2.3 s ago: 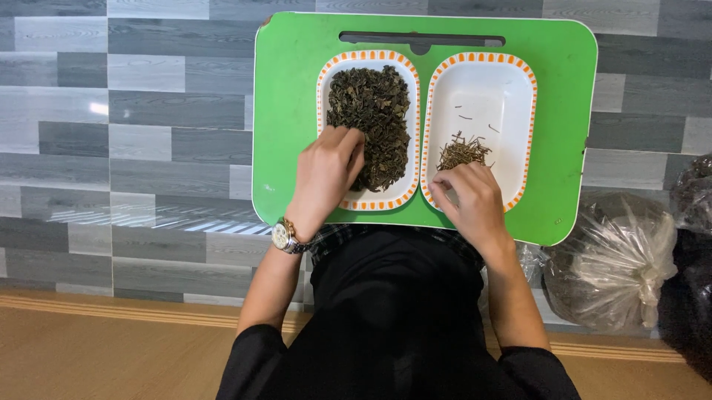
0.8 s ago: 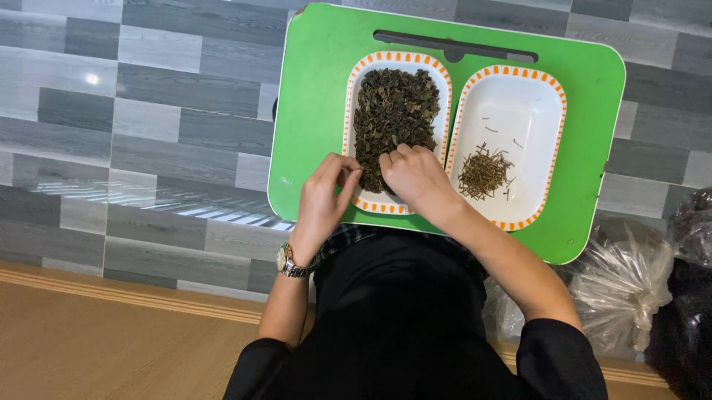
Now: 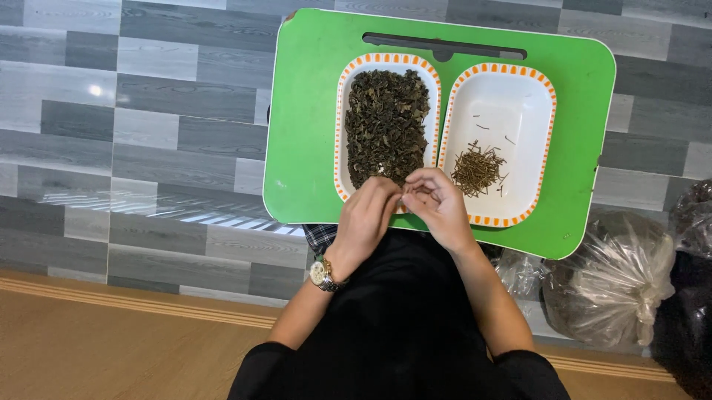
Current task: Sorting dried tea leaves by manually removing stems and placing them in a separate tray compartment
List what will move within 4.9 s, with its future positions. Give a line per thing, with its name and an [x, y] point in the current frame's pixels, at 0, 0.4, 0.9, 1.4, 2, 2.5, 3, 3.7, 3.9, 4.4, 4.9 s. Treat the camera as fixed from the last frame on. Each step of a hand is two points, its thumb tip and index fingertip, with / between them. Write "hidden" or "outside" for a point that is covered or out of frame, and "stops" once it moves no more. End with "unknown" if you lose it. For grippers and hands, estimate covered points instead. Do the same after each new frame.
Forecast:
thin brown tea stem: [403, 193] [420, 207] [475, 187] hidden hidden hidden hidden hidden hidden hidden hidden
left hand: [402, 194]/[402, 193] [419, 210]/[417, 209] [383, 175]/[372, 172] [374, 174]/[371, 171] [351, 175]/[348, 173] [354, 176]/[350, 173] [358, 177]/[351, 175] [364, 182]/[358, 176] [366, 183]/[361, 177] [383, 184]/[382, 184] [385, 185]/[384, 188]
right hand: [405, 196]/[409, 180] [421, 212]/[425, 207] [478, 183]/[484, 186] [461, 180]/[464, 176] [383, 169]/[389, 171] [386, 170]/[392, 172] [381, 171]/[388, 172] [386, 168]/[389, 176] [381, 168]/[388, 178] [387, 182]/[390, 185] [390, 182]/[389, 183]

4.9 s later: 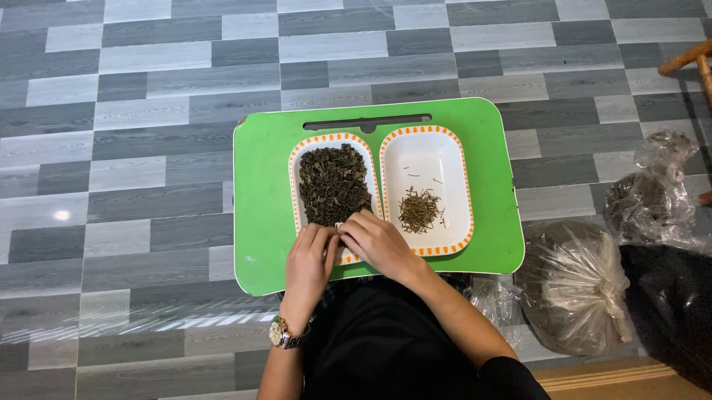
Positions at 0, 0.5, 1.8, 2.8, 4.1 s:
left hand: [337, 237]/[337, 239] [338, 239]/[338, 241] [330, 238]/[329, 242] [320, 235]/[309, 229] [314, 239]/[308, 237]
right hand: [342, 233]/[342, 235] [343, 235]/[347, 237] [388, 224]/[388, 226] [365, 228]/[366, 223] [332, 233]/[333, 230]

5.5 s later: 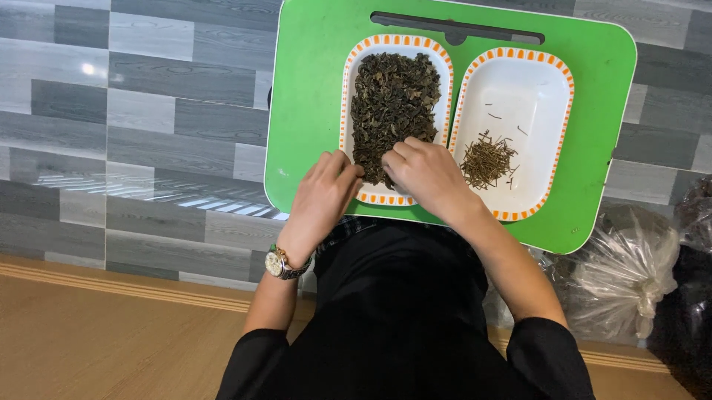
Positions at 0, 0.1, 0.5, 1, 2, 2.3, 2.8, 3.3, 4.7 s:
left hand: [359, 179]/[360, 178] [358, 186]/[359, 181] [358, 191]/[358, 186] [351, 191]/[355, 187] [367, 200]/[369, 184] [368, 202]/[369, 185] [364, 200]/[365, 184] [374, 205]/[369, 191] [372, 204]/[367, 191]
right hand: [390, 161]/[394, 167] [386, 171]/[389, 175] [385, 183]/[389, 183] [371, 189]/[370, 184] [368, 182]/[378, 182] [364, 188]/[378, 182] [377, 188]/[385, 190] stops

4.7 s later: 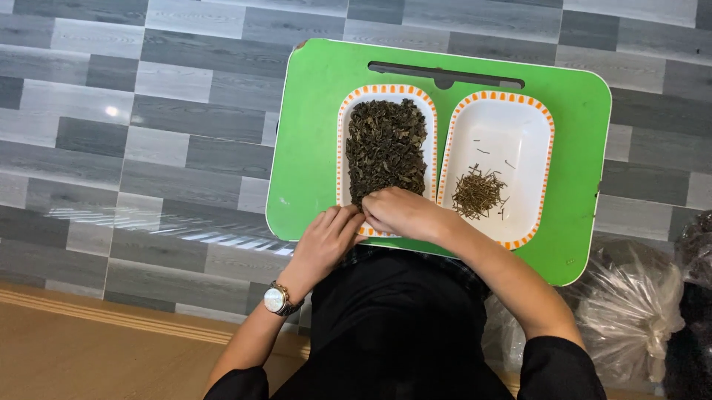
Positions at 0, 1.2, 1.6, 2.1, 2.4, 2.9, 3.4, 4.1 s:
right hand: [370, 218]/[384, 223] [484, 195]/[484, 194] [385, 206]/[382, 207] [371, 204]/[384, 209] [368, 204]/[382, 210] [379, 202]/[381, 205] [426, 201]/[429, 206] [393, 228]/[394, 219]

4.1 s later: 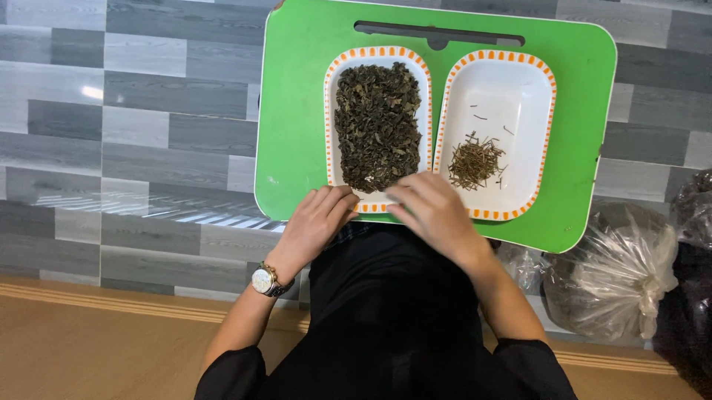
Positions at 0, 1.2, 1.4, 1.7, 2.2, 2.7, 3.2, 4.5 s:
thin brown tea stem: hidden [361, 209] [359, 210] [357, 208] [396, 201] [489, 174] hidden hidden
left hand: [358, 209]/[356, 201] [352, 221]/[357, 214] [350, 222]/[357, 214] [349, 213]/[353, 209] [349, 188]/[348, 188] [366, 165]/[372, 169] [361, 165]/[368, 170] [377, 169]/[377, 171]
right hand: [387, 201]/[388, 192] [363, 208]/[371, 210] [360, 210]/[364, 211] [361, 211]/[366, 214] [396, 200]/[398, 200] [491, 172]/[495, 177] [476, 175]/[481, 178] [434, 179]/[437, 180]

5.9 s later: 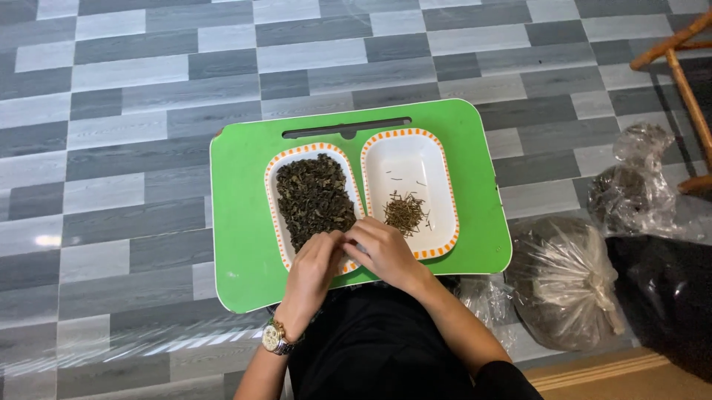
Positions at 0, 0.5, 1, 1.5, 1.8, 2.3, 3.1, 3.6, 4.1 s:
left hand: [342, 246]/[347, 240] [298, 220]/[290, 215] [320, 224]/[308, 201] [299, 196]/[296, 181] [302, 194]/[299, 184] [310, 198]/[303, 193] [309, 183]/[301, 185] [301, 180]/[298, 180] [305, 197]/[302, 196]
right hand: [342, 244]/[346, 243] [411, 227]/[410, 225] [403, 225]/[402, 224] [399, 225]/[401, 221] [497, 397]/[438, 393] [501, 386]/[453, 394] [503, 362]/[418, 340] [464, 333]/[378, 297] [332, 204]/[332, 200]

